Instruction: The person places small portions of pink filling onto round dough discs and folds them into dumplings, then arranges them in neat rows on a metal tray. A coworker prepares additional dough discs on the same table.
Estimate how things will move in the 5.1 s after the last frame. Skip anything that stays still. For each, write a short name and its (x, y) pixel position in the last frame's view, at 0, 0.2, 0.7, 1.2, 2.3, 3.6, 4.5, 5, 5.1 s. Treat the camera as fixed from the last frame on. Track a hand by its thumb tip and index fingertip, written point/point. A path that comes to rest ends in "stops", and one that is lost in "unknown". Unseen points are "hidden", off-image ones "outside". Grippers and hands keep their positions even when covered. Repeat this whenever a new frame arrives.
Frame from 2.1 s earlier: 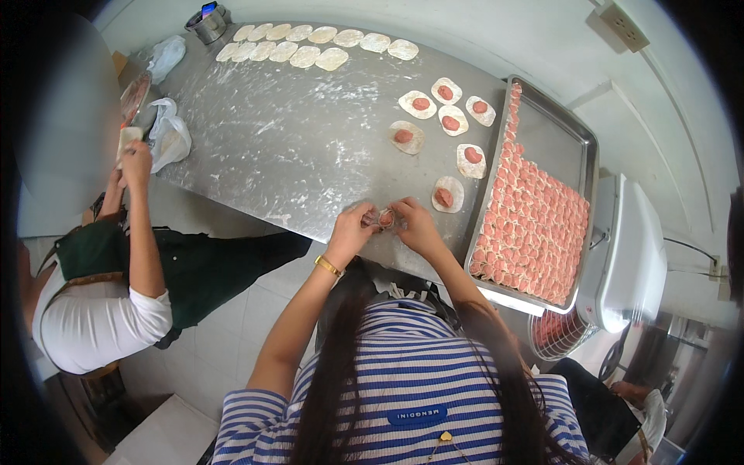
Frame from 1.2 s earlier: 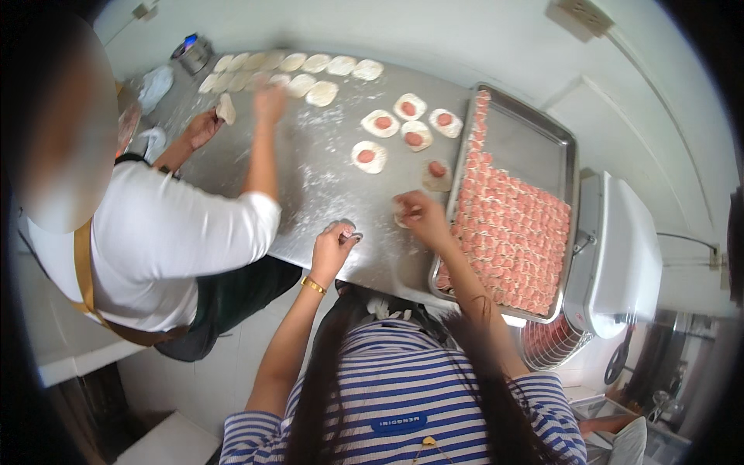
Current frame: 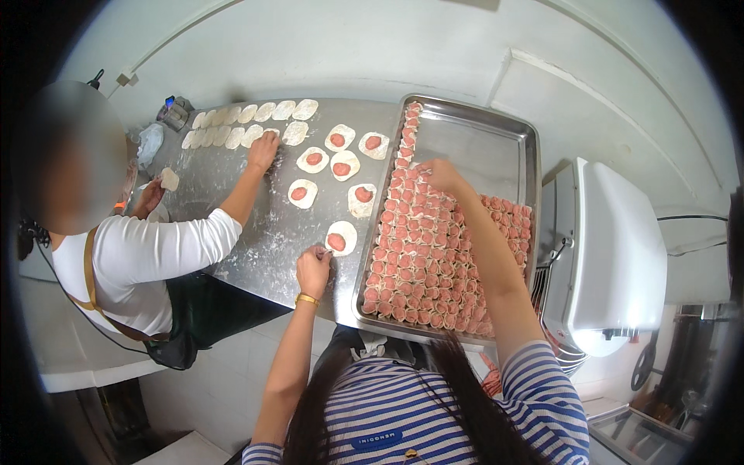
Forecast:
dough wrapper with pink filling: (339, 239) (339, 239) (341, 239) (328, 235) (310, 249) (304, 268) stops
left hand: (329, 253)/(324, 254) (330, 253)/(323, 253) (329, 249)/(325, 249) (322, 235)/(327, 235) (310, 255)/(309, 250) (308, 275)/(307, 258) (311, 278)/(308, 267) stops
right hand: (425, 178)/(417, 169) (425, 176)/(416, 168) (439, 174)/(432, 168) (440, 163)/(435, 149) (325, 255)/(328, 245) (326, 271)/(322, 262) (323, 275)/(318, 265) stops

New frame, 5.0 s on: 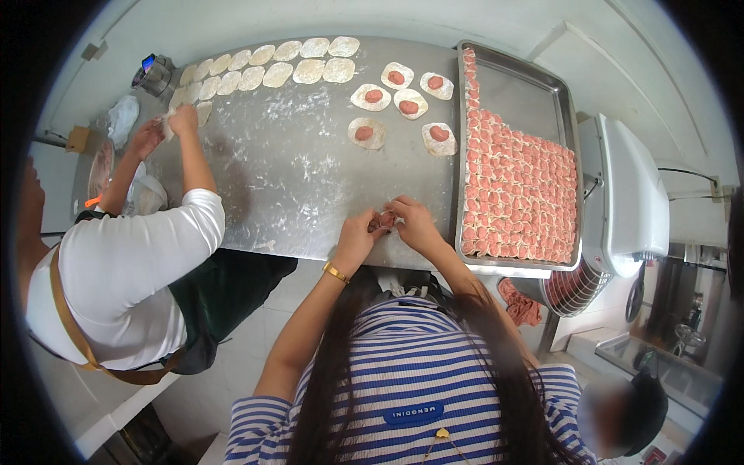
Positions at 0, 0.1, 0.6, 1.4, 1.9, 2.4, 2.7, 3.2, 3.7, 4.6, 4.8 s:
dough wrapper with pink filling: (387, 219) (386, 217) (387, 215) (395, 212) (527, 120) (498, 122) (499, 122) (500, 123) (497, 122) (507, 123) (507, 123)
dough wrapper with pink filling: (365, 134) (365, 134) (365, 134) (365, 134) (365, 134) (365, 134) (365, 134) (363, 133) (351, 140) (354, 201) (358, 207)
left hand: (384, 229)/(379, 219) (383, 227)/(378, 218) (385, 225)/(380, 215) (352, 193)/(346, 182) (348, 153)/(338, 148) (343, 155)/(333, 153) (341, 154)/(332, 153) (341, 151)/(330, 150) (335, 145)/(336, 143) (338, 203)/(345, 192) (337, 203)/(347, 196)
right hand: (397, 222)/(390, 211) (399, 221)/(391, 212) (395, 220)/(390, 208) (395, 216)/(390, 207) (520, 126)/(520, 114) (493, 124)/(488, 118) (501, 129)/(488, 117) (503, 127)/(488, 120) (504, 125)/(493, 116) (370, 199)/(369, 196) (374, 205)/(374, 201)

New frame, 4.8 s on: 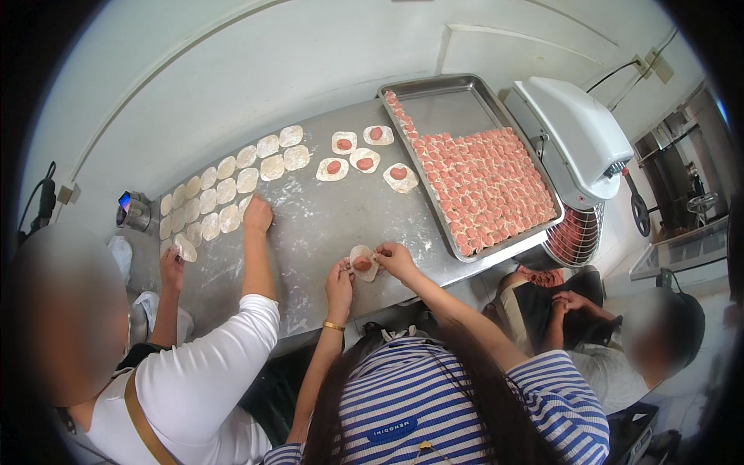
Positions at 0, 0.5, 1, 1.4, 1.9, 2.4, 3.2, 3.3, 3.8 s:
dough wrapper with pink filling: (363, 263) (365, 262) (373, 251) (382, 256) (389, 261) stops
left hand: (344, 268)/(349, 259) (356, 268)/(356, 259) (364, 262)/(361, 257) (376, 267)/(370, 265) (386, 269)/(378, 258) (392, 268)/(384, 263) (392, 273)/(386, 267) (392, 273)/(385, 267) (379, 273)/(373, 266)
right hand: (375, 257)/(373, 254) (374, 262)/(370, 255) (383, 258)/(379, 248) (391, 264)/(385, 249) (400, 259)/(391, 249) (395, 260)/(392, 252) (402, 263)/(392, 256) stops

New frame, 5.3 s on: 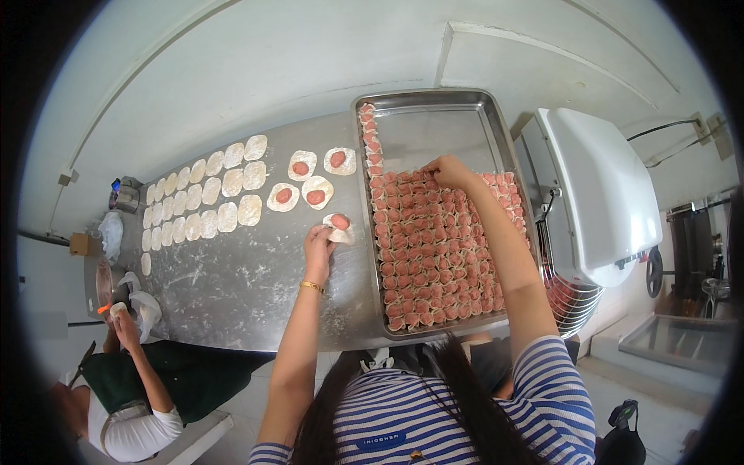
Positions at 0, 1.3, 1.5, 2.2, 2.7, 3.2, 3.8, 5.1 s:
dough wrapper with pink filling: (339, 226) (319, 306) (319, 306) (313, 300) (325, 316) (334, 319) (336, 318) (405, 226)
left hand: (330, 230)/(330, 228) (312, 299)/(317, 290) (314, 300)/(320, 288) (308, 300)/(309, 289) (331, 315)/(326, 309) (341, 320)/(335, 308) (344, 320)/(335, 308) (316, 240)/(311, 237)
right hand: (439, 175)/(423, 168) (339, 295)/(339, 289) (342, 302)/(338, 289) (336, 302)/(335, 290) (345, 315)/(338, 295) (358, 314)/(347, 302) (358, 314)/(348, 304) (412, 233)/(413, 215)

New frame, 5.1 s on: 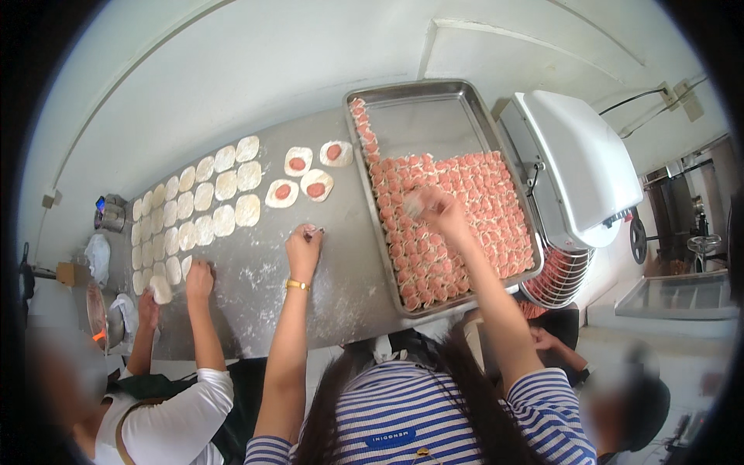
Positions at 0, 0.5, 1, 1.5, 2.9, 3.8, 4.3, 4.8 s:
dough wrapper with pink filling: (414, 206) (438, 156) stops
dough wrapper with pink filling: (316, 186) (316, 186) (316, 186) (319, 182) (331, 290) (341, 302) stops
left hand: (319, 233)/(313, 231) (328, 204)/(319, 207) (315, 201)/(307, 204) (315, 199)/(310, 202) (325, 288)/(325, 285) (346, 304)/(339, 294) (348, 307)/(341, 298) (350, 310)/(340, 298)
right hand: (418, 215)/(417, 198) (439, 155)/(433, 150) (435, 162)/(429, 155) (443, 159)/(429, 155) (346, 282)/(345, 275) (359, 298)/(348, 285) (362, 304)/(352, 293) (358, 301)/(348, 292)

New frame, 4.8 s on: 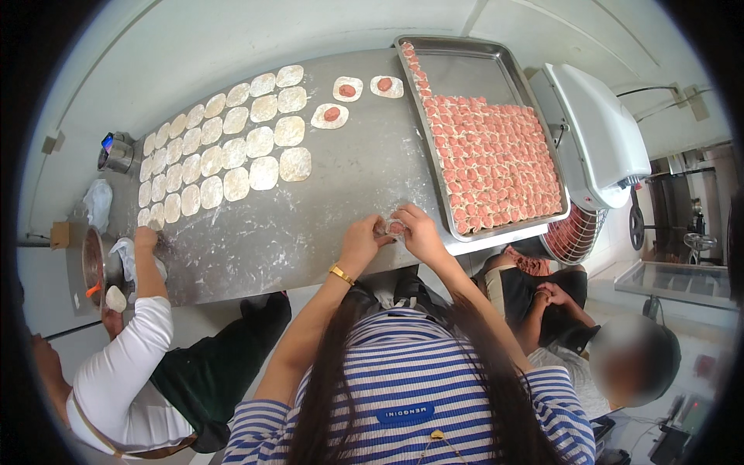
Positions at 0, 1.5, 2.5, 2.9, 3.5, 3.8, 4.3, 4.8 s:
dough wrapper with pink filling: (393, 228) (396, 224) (491, 123) (479, 106) (477, 106) (483, 104) (465, 97) hidden
dough wrapper with pink filling: (330, 115) (330, 115) (330, 115) (330, 115) (335, 124) (338, 124) (350, 127) (373, 203)
left hand: (391, 238)/(382, 226) (393, 233)/(386, 223) (321, 134)/(310, 138) (315, 140)/(308, 146) (318, 144)/(313, 149) (317, 141)/(314, 142) (329, 145)/(331, 137) (361, 211)/(360, 200)
right hand: (403, 227)/(394, 217) (408, 226)/(403, 214) (492, 130)/(490, 113) (482, 102)/(477, 99) (481, 108)/(473, 102) (485, 104)/(477, 99) (462, 96)/(456, 87) (390, 201)/(386, 201)

